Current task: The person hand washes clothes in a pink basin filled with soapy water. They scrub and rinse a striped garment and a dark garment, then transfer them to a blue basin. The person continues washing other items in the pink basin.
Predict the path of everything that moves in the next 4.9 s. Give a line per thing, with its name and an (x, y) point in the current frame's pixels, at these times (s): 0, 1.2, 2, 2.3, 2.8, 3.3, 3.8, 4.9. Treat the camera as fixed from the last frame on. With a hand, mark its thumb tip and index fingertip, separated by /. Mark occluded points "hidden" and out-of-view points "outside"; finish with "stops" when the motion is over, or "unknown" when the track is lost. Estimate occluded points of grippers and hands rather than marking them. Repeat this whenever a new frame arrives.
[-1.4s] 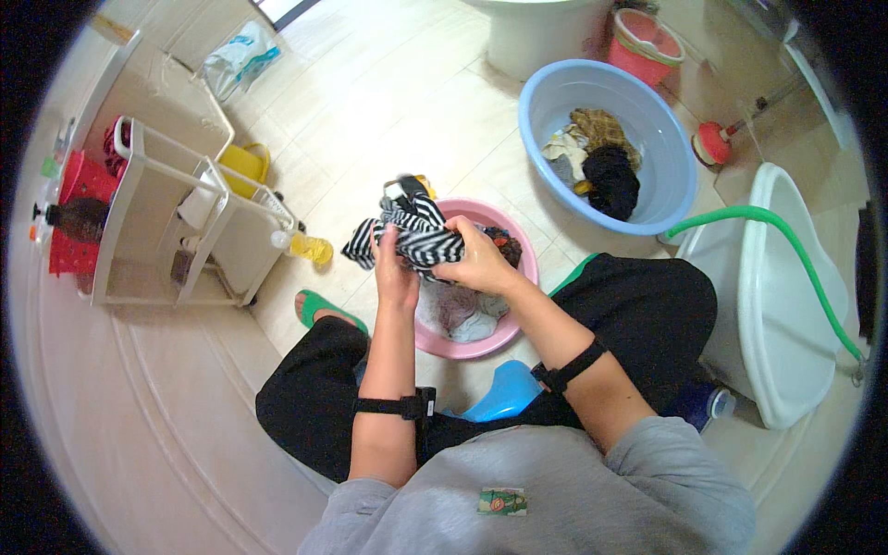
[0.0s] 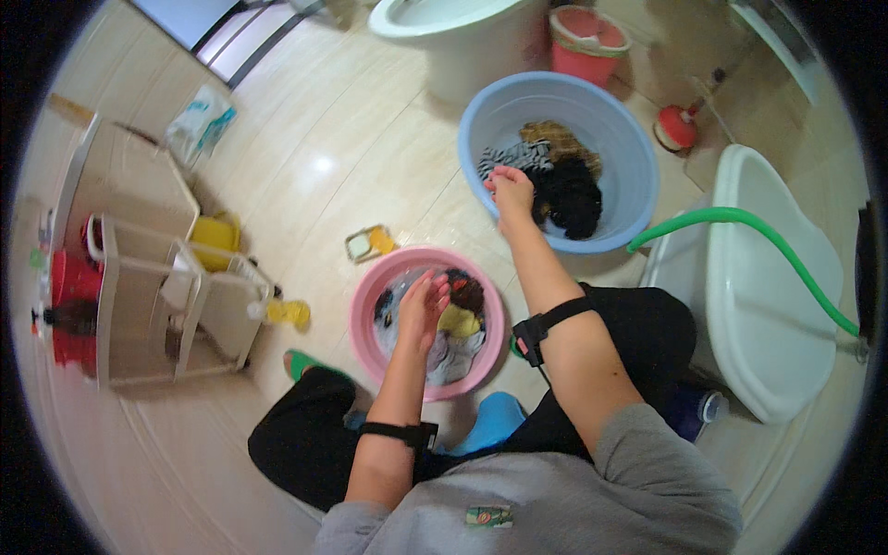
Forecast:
gray-purple garment: (441, 352) (404, 289) (310, 350) (253, 386) (423, 307) (422, 354) (422, 354) (410, 347)
dark multicolored patterned garment: (462, 291) (462, 291) (418, 324) (415, 324) (385, 335) (370, 331) (358, 322) (425, 304)
left hand: (426, 280)/(431, 272) (403, 333)/(403, 328) (415, 333)/(399, 319) (416, 330)/(404, 321) (373, 327)/(365, 334) (353, 322)/(342, 329) (369, 316)/(376, 311) (389, 339)/(387, 333)
right hand: (494, 178)/(494, 171) (418, 271)/(421, 267) (334, 295)/(337, 294) (290, 319)/(295, 319) (423, 283)/(434, 280) (415, 329)/(406, 309) (375, 320)/(369, 301) (461, 304)/(468, 282)

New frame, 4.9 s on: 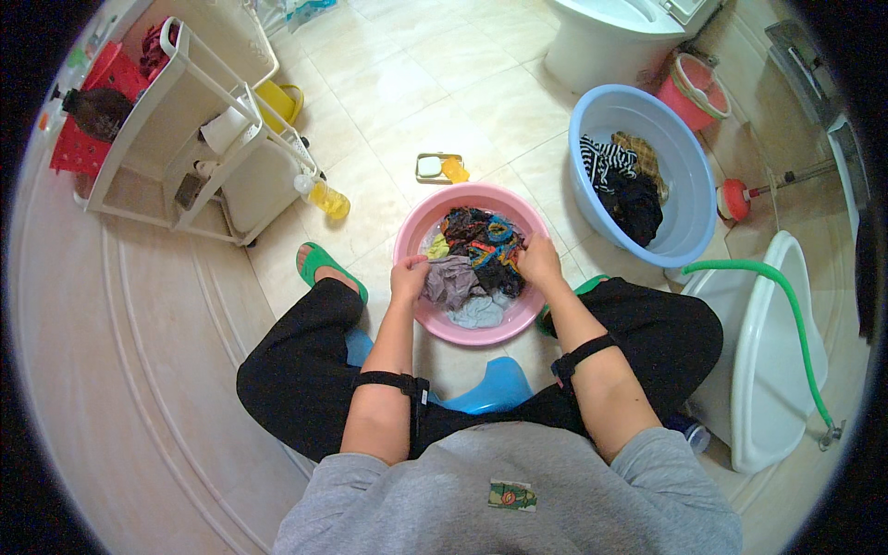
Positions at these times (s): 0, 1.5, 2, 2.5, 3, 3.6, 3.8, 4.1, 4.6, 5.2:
gray-purple garment: (450, 282) (495, 290) (481, 300) (516, 250) (513, 232) (494, 229) (495, 236) (486, 245) (486, 243) (476, 253)
dark multicolored patterned garment: (486, 244) (484, 238) (485, 228) (449, 246) (446, 259) (443, 244) (438, 248) (432, 258) (443, 259) (440, 281)
left hand: (427, 266)/(426, 260) (487, 294)/(484, 283) (487, 263)/(487, 244) (415, 241)/(423, 249) (437, 247)/(438, 247) (480, 274)/(481, 228) (483, 278)/(486, 233) (477, 281)/(480, 246) (459, 266)/(451, 236) (461, 297)/(435, 295)
right hand: (515, 259)/(527, 242) (506, 261)/(516, 249) (495, 283)/(485, 277) (537, 225)/(526, 219) (536, 216)/(520, 203) (490, 262)/(493, 231) (491, 268)/(494, 238) (488, 279)/(494, 253) (500, 259)/(496, 238) (491, 241)/(483, 227)

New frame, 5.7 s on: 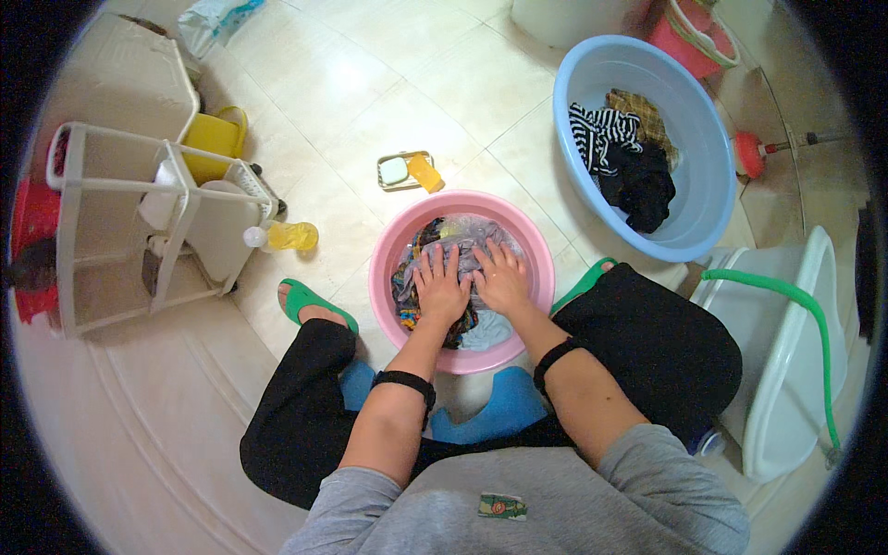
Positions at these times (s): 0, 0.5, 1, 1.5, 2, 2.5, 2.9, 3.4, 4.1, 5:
gray-purple garment: (469, 255) (467, 257) (470, 260) (472, 269) (456, 261) (459, 255) (463, 265) (463, 264) (456, 264) (456, 279)
dark multicolored patterned garment: (418, 282) (418, 282) (439, 299) (434, 309) stops
left hand: (466, 278)/(453, 247) (474, 279)/(460, 264) (441, 273)/(441, 253) (395, 275)/(397, 264) (467, 284)/(454, 254) (458, 274)/(450, 254) (423, 259)/(413, 258) (455, 283)/(458, 252) (411, 272)/(410, 273) (412, 266)/(418, 256)
right hand: (477, 273)/(478, 248) (486, 280)/(488, 269) (481, 256)/(484, 232) (511, 244)/(515, 233) (472, 286)/(475, 259) (467, 274)/(476, 266) (485, 255)/(497, 235) (484, 284)/(484, 265) (484, 260)/(493, 241) (469, 311)/(466, 283)

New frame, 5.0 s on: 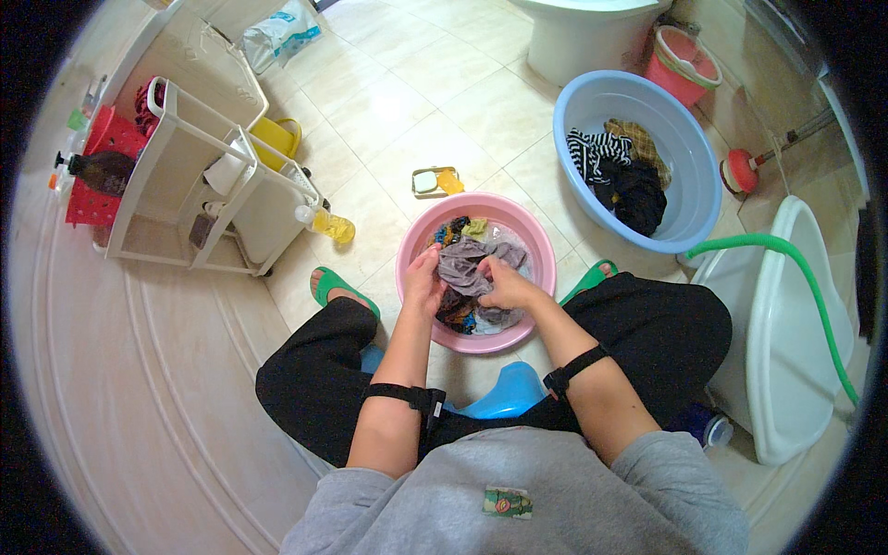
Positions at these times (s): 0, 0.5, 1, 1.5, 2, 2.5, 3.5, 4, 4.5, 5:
left hand: (435, 249)/(440, 243) (432, 247)/(425, 234) (475, 266)/(459, 238) (444, 249)/(445, 243) (443, 250)/(432, 237) (469, 264)/(469, 247) (480, 271)/(464, 232) (475, 267)/(471, 258) (449, 247)/(447, 246) (460, 264)/(456, 249)
right hand: (481, 295)/(480, 272) (488, 284)/(484, 256) (481, 267)/(472, 225) (500, 242)/(501, 232) (504, 228)/(505, 233) (486, 252)/(470, 233) (478, 250)/(472, 243) (492, 267)/(484, 259) (499, 239)/(495, 233) (483, 265)/(475, 249)

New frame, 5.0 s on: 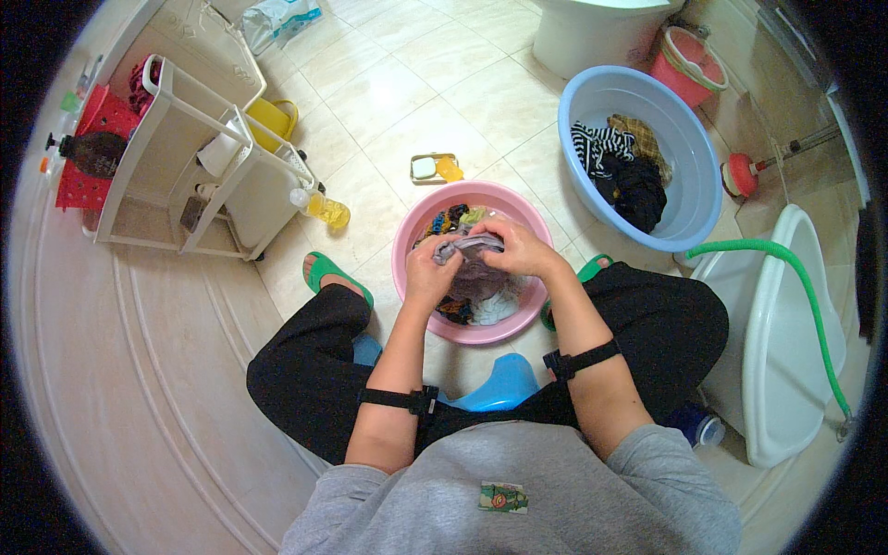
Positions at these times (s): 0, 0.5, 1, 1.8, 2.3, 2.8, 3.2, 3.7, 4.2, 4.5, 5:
gray-purple garment: (473, 261) (475, 257) (480, 255) (472, 263) (472, 261) (478, 256) (477, 255) (469, 220) (392, 194) (453, 233) (479, 237)
left hand: (459, 253)/(455, 238) (444, 248)/(439, 241) (449, 245)/(448, 229) (457, 236)/(459, 236) (444, 226)/(463, 238) (445, 223)/(458, 225) (448, 223)/(462, 226) (406, 221)/(442, 239) (423, 224)/(439, 227) (430, 236)/(439, 236) (493, 286)/(482, 237)
right hand: (483, 254)/(475, 238) (509, 231)/(506, 218) (509, 219)/(505, 206) (474, 255)/(474, 233) (466, 239)/(469, 219) (476, 226)/(482, 217) (474, 238)/(478, 216) (471, 187)/(470, 183) (358, 45)/(370, 37) (455, 164)/(461, 164) (496, 249)/(499, 225)

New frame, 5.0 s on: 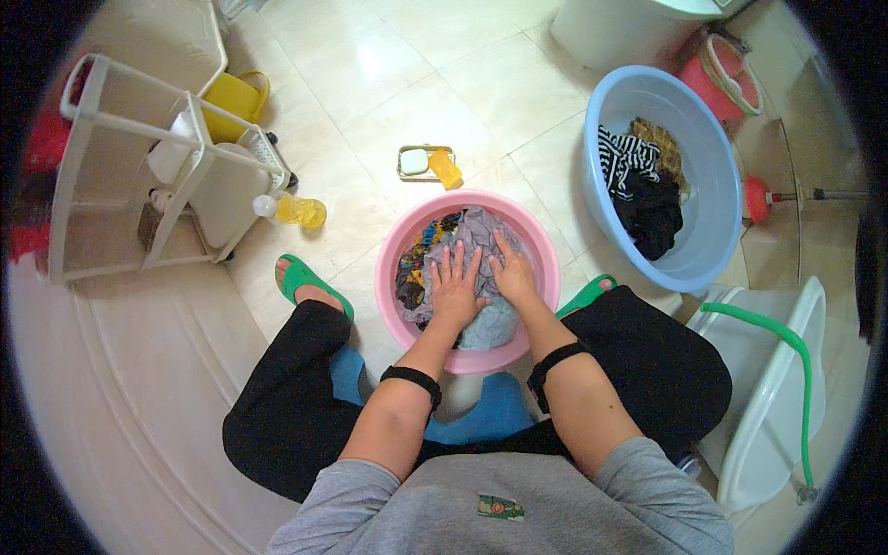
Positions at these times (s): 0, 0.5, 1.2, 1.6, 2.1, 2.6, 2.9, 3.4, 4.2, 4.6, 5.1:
gray-purple garment: (475, 247) (475, 257) (470, 256) (460, 249) (479, 292) (460, 279) (445, 276) (447, 281) (456, 280) (453, 276) (453, 273)
left hand: (486, 303)/(478, 249) (486, 302)/(482, 254) (487, 293)/(481, 270) (443, 263)/(466, 280) (424, 242)/(456, 236) (393, 250)/(419, 251) (418, 256)/(439, 254) (432, 262)/(446, 260) (414, 248)/(429, 241) (424, 250)/(456, 249) (428, 248)/(455, 249)
right hand: (492, 261)/(498, 234) (492, 268)/(496, 252) (495, 256)/(498, 243) (480, 246)/(480, 244) (515, 282)/(505, 273) (422, 338)/(423, 311) (450, 269)/(456, 269) (453, 257)/(459, 255) (468, 286)/(451, 261) (436, 331)/(424, 293) (450, 287)/(463, 276)

